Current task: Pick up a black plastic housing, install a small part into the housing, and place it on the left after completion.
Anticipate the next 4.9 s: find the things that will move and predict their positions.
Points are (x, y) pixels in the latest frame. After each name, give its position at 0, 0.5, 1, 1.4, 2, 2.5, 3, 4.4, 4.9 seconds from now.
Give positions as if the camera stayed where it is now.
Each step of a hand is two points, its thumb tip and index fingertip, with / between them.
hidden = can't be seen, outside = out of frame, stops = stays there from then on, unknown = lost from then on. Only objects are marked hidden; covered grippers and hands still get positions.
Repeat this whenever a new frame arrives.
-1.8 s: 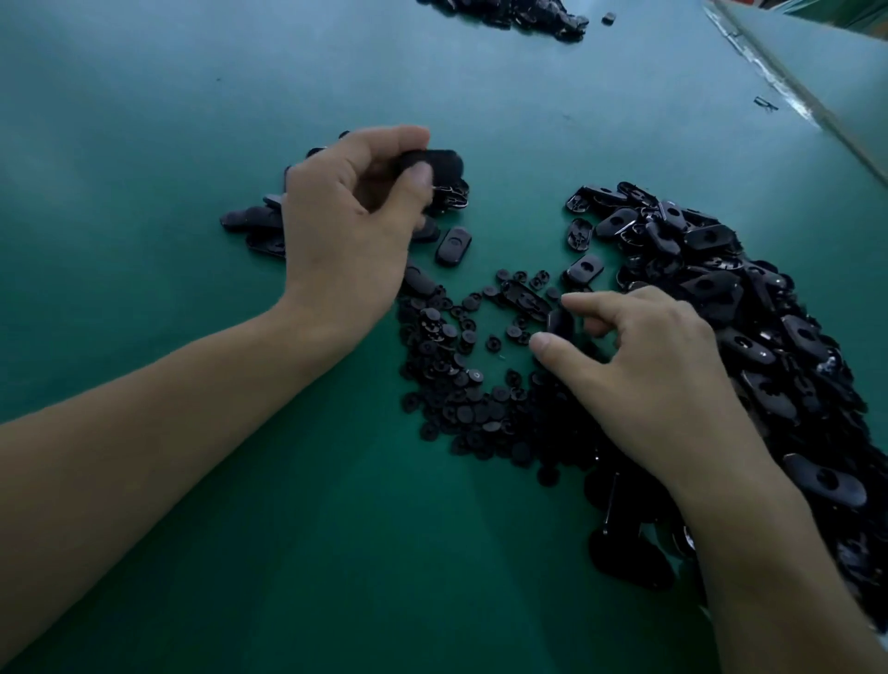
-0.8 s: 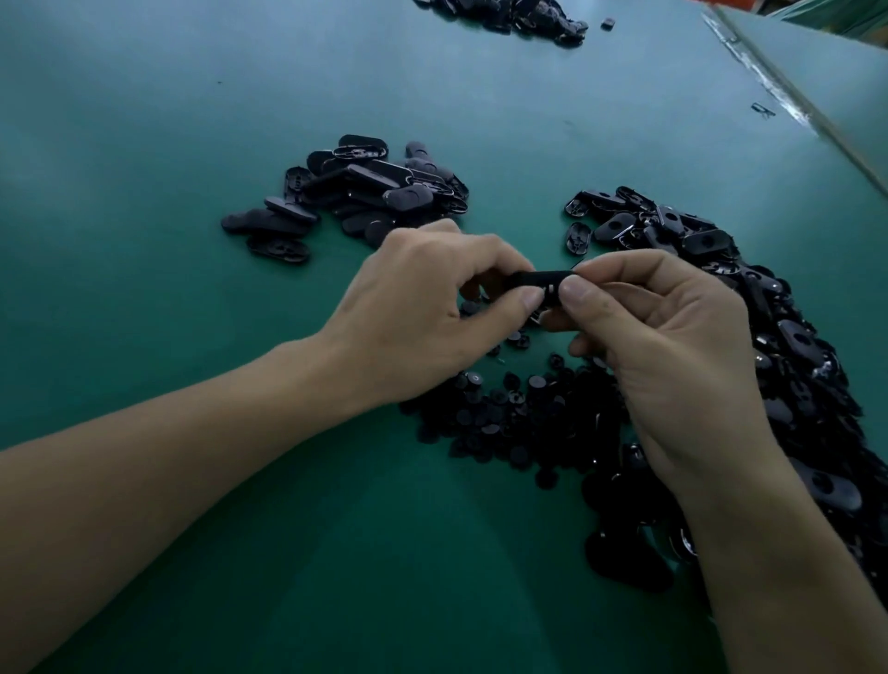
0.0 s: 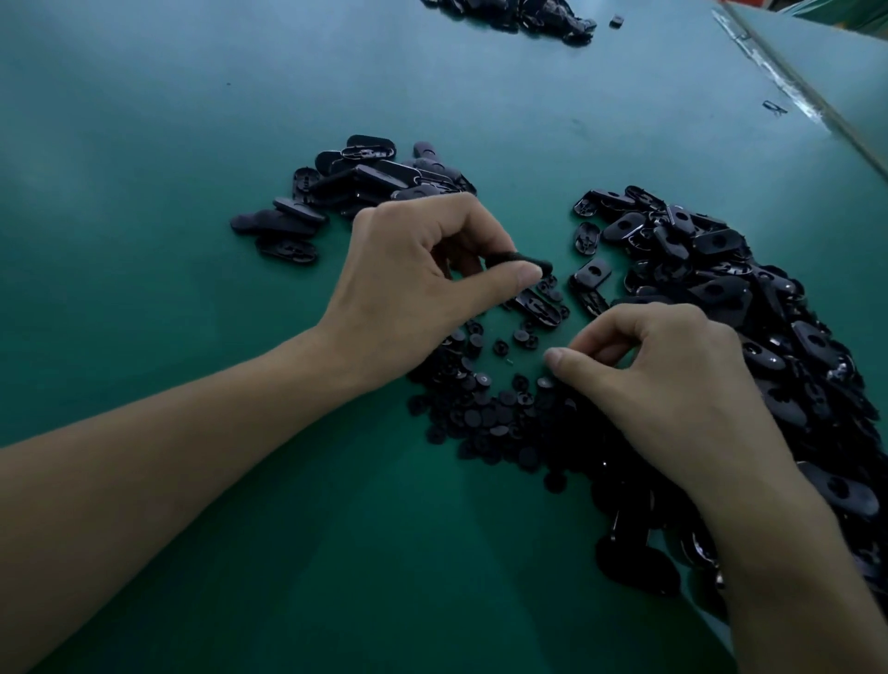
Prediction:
black oval plastic housing: (519, 263) (508, 234) (498, 237) (502, 255) (539, 269) (538, 278) (539, 286) (540, 278) (544, 287)
small round black part: (555, 354) (567, 321) (556, 301) (552, 294) (559, 279) (552, 285) hidden hidden hidden
left hand: (534, 265)/(506, 263) (522, 241)/(471, 270) (513, 243)/(526, 215) (514, 242)/(516, 204) (526, 264)/(536, 246) (529, 276)/(547, 258) (529, 294)/(541, 272) (536, 289)/(535, 258) (534, 301)/(549, 276)
right hand: (539, 349)/(567, 367) (557, 316)/(574, 339) (548, 302)/(561, 301) (547, 298)/(557, 281) (551, 281)/(561, 273) (551, 286)/(550, 272) (547, 293)/(582, 302) (548, 295)/(554, 272) (549, 300)/(556, 288)

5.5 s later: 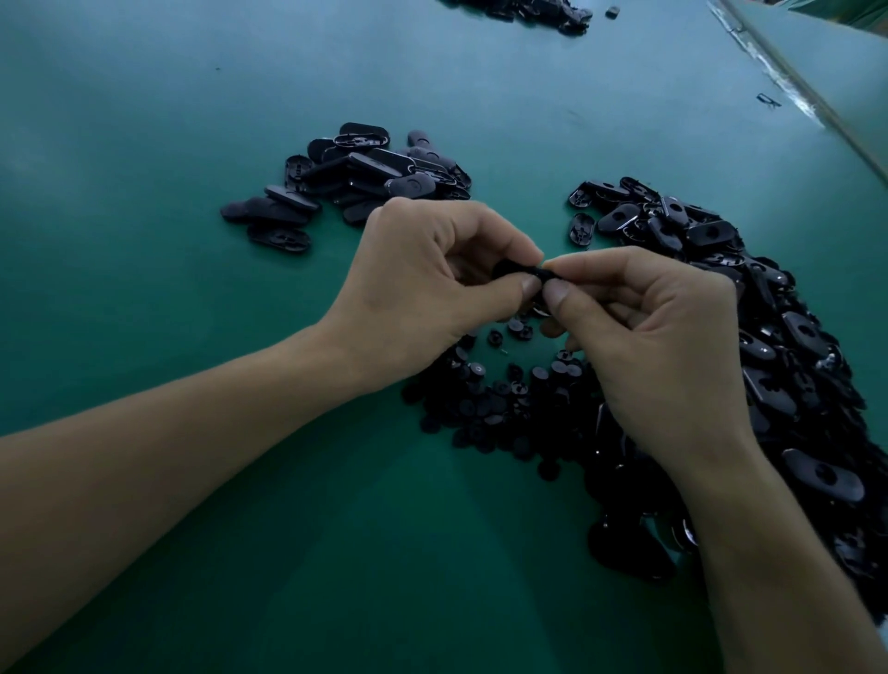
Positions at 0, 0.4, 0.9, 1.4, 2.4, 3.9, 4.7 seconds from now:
black oval plastic housing: (530, 275) (531, 267) (443, 186) (406, 185) stops
black oval plastic housing: hidden hidden (527, 295) (560, 255) (502, 232) (513, 245) (517, 265)
small round black part: hidden hidden hidden hidden (509, 324) (557, 269) (536, 273)
left hand: (530, 282)/(536, 261) (525, 275)/(535, 252) (444, 179)/(452, 148) (401, 184)/(413, 131) (491, 219)/(497, 192) (494, 244)/(509, 211) (508, 269)/(532, 237)
right hand: (543, 284)/(544, 263) (548, 276)/(551, 254) (539, 310)/(542, 277) (589, 258)/(574, 260) (506, 321)/(507, 306) (543, 274)/(564, 254) (533, 275)/(541, 262)

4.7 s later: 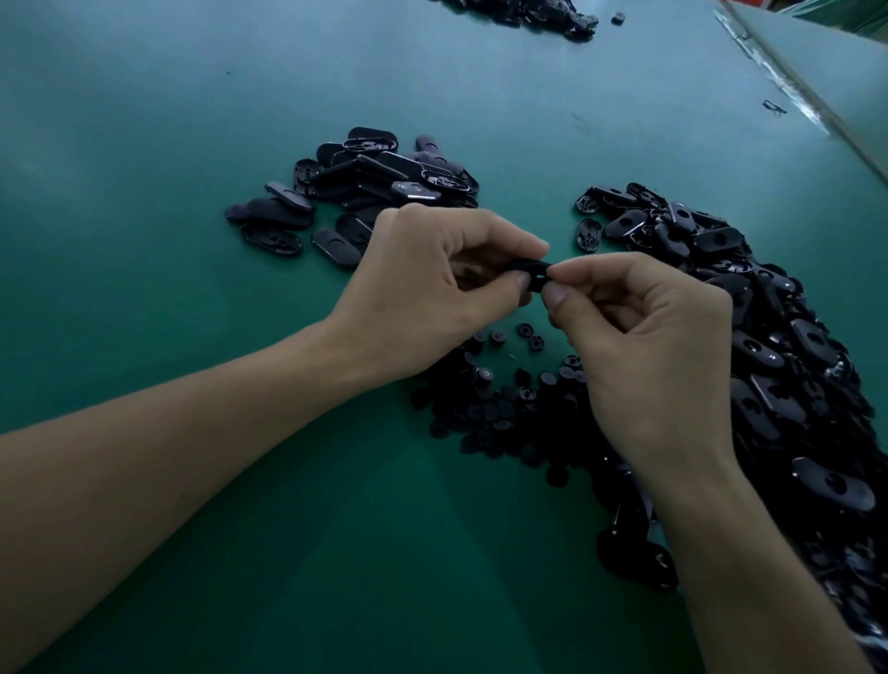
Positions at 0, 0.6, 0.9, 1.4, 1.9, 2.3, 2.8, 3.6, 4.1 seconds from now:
black oval plastic housing: (526, 271) (530, 278) (531, 283) (524, 281) (519, 275) (527, 281) (536, 278) (541, 283) (496, 225)
left hand: (517, 275)/(541, 244) (519, 282)/(542, 253) (517, 286)/(543, 260) (519, 293)/(543, 268) (524, 282)/(531, 266) (518, 279)/(535, 265) (530, 286)/(542, 256) (528, 287)/(541, 263) (492, 221)/(503, 200)
right hand: (542, 282)/(551, 269) (547, 280)/(551, 273) (547, 286)/(545, 276) (537, 288)/(549, 283) (540, 288)/(541, 283) (548, 277)/(562, 243) (540, 290)/(543, 272) (541, 290)/(550, 276) (642, 270)/(625, 223)

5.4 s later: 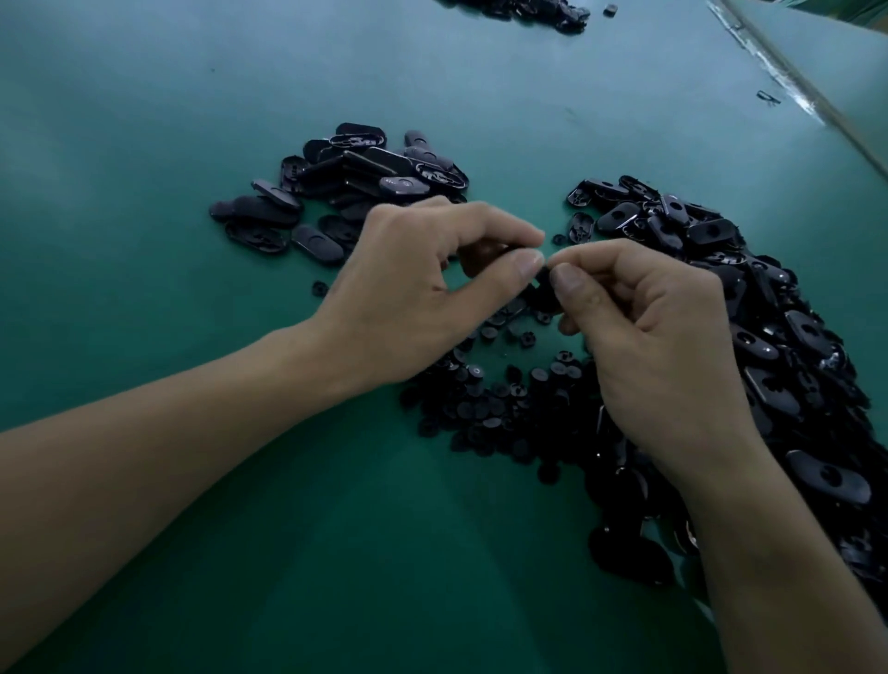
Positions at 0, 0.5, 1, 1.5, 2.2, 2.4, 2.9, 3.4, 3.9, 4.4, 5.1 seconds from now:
black oval plastic housing: (541, 285) (506, 241) (509, 245) (510, 257) (519, 266) (519, 270) (525, 277) (530, 288) (524, 296) (515, 290) (518, 275)
small round black part: hidden (524, 320) (526, 328) (538, 285) (546, 273) (522, 283) (541, 279) hidden hidden hidden hidden
left hand: (526, 247)/(530, 225) (507, 226)/(508, 211) (501, 232)/(508, 207) (499, 243)/(506, 227) (502, 247)/(512, 233) (506, 255)/(520, 242) (505, 277)/(527, 258) (512, 289)/(534, 272) (511, 301)/(535, 283) (509, 301)/(527, 280) (514, 287)/(529, 263)
right hand: (554, 268)/(541, 272) (512, 320)/(531, 308) (519, 331)/(524, 330) (547, 286)/(525, 280) (532, 282)/(550, 255) (521, 286)/(530, 268) (532, 283)/(547, 274) (533, 296)/(568, 295) (530, 303)/(573, 307) (532, 297)/(543, 310) (524, 291)/(528, 262)

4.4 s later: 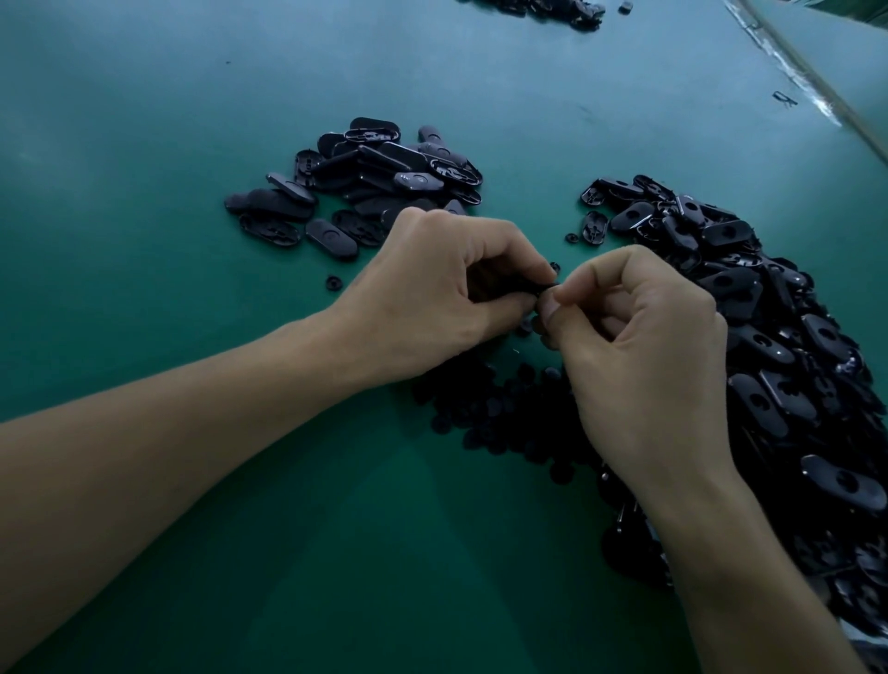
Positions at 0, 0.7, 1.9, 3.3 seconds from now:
black oval plastic housing: (527, 286) (531, 271) (539, 279) (424, 191)
left hand: (521, 297)/(540, 276) (527, 284)/(543, 259) (533, 291)/(551, 265) (424, 179)/(436, 154)
right hand: (545, 294)/(557, 307) (537, 288)/(543, 258) (541, 288)/(547, 262) (598, 242)/(599, 221)

